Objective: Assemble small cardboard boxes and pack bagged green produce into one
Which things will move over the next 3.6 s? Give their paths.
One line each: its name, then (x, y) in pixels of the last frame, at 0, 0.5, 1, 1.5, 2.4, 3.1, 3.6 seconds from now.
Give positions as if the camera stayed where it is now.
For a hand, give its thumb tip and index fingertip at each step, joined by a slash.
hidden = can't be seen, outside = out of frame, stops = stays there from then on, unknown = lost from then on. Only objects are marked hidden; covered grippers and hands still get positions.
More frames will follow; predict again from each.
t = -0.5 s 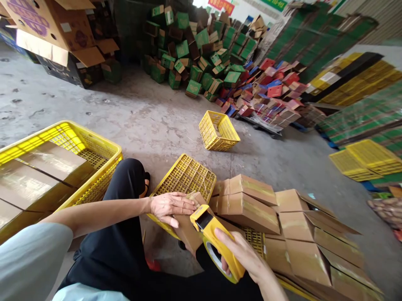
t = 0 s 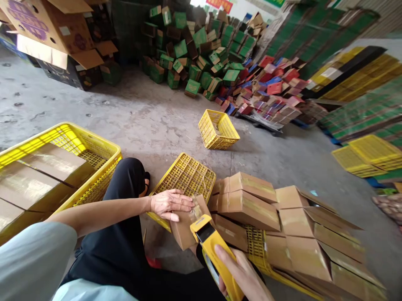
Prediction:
small brown cardboard box: (190, 223) (190, 227) (193, 219) (196, 219) stops
yellow tape dispenser: (215, 255) (216, 259) (220, 260) (222, 261) (223, 274) (228, 283) (223, 275)
left hand: (178, 222)/(192, 210) (185, 239)/(206, 218) (188, 229)/(207, 212) (188, 242)/(211, 220) (188, 252)/(215, 230) stops
right hand: (215, 241)/(212, 259) (212, 243)/(210, 259) (220, 247)/(216, 267) (220, 247)/(216, 266) (220, 257)/(215, 274) (227, 273)/(222, 290) (220, 259)/(217, 281)

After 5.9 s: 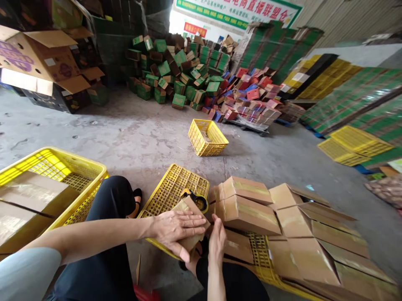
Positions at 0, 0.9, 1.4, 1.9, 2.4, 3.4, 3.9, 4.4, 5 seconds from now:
small brown cardboard box: (189, 224) (184, 230) (183, 231) (183, 226) (181, 227) (182, 228) (185, 228) (188, 232) (186, 229)
left hand: (188, 262)/(206, 228) (184, 237)/(197, 208) (190, 238)/(198, 207) (182, 255)/(189, 213) (175, 269)/(184, 229) (183, 278)/(192, 237) (184, 236)/(191, 212) (191, 234)/(199, 210) (189, 216)/(195, 197)

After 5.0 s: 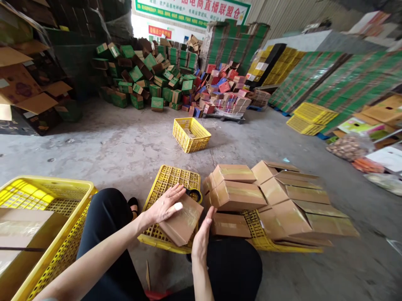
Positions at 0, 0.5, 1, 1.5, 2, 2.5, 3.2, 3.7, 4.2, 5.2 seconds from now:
small brown cardboard box: (182, 219) (181, 219) (180, 221) (182, 217) (175, 212) (172, 221) stops
left hand: (182, 206)/(186, 189) (180, 203)/(184, 187) (178, 215)/(186, 198) (172, 226)/(180, 204) (154, 206)/(164, 203) unknown
right hand: (207, 218)/(212, 208) (191, 209)/(204, 201) (176, 217)/(187, 200) (179, 230)/(189, 211) (173, 228)/(191, 214) (146, 227)/(155, 212) (179, 216)/(184, 206) (179, 219)/(183, 209) (191, 225)/(188, 227) (159, 238)/(162, 221)

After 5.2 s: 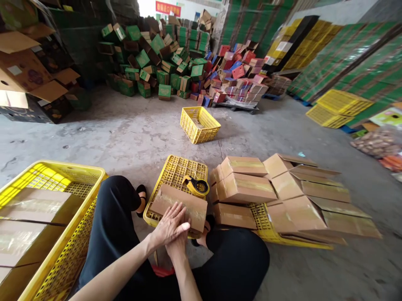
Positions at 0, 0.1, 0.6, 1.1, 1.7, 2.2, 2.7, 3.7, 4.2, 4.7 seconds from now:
left hand: (184, 226)/(184, 208) (181, 224)/(180, 207) (174, 205)/(179, 199) (176, 217)/(178, 205) (179, 221)/(179, 200) (189, 243)/(193, 220) (179, 223)/(175, 203) (171, 219)/(166, 201) (212, 235)/(214, 216) (171, 208)/(171, 193)
right hand: (167, 225)/(171, 209) (176, 225)/(180, 211) (181, 209)/(179, 200) (181, 217)/(184, 208) (185, 213)/(191, 202) (197, 216)/(210, 211) unknown

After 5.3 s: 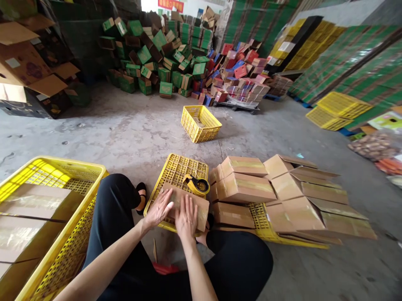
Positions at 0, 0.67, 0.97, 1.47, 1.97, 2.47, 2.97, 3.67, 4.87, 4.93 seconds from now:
left hand: (172, 203)/(172, 188) (199, 218)/(197, 200) (190, 212)/(189, 196) (178, 205)/(177, 190) (173, 214)/(169, 197) (184, 206)/(180, 190) (181, 207)/(183, 202) (176, 207)/(176, 191) (166, 199)/(164, 186) (168, 202)/(166, 190)

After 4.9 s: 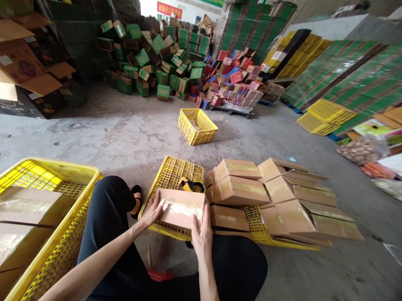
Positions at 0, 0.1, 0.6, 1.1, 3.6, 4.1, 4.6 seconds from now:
left hand: (160, 202)/(159, 189) (162, 206)/(161, 193) (167, 219)/(173, 195) (167, 206)/(169, 187) (173, 219)/(167, 195) (177, 193)/(176, 178) (171, 208)/(169, 189)
right hand: (195, 214)/(207, 203) (195, 212)/(206, 199) (167, 219)/(171, 200) (182, 218)/(191, 204) (194, 211)/(198, 202) (194, 194)/(198, 186) (192, 212)/(200, 199)

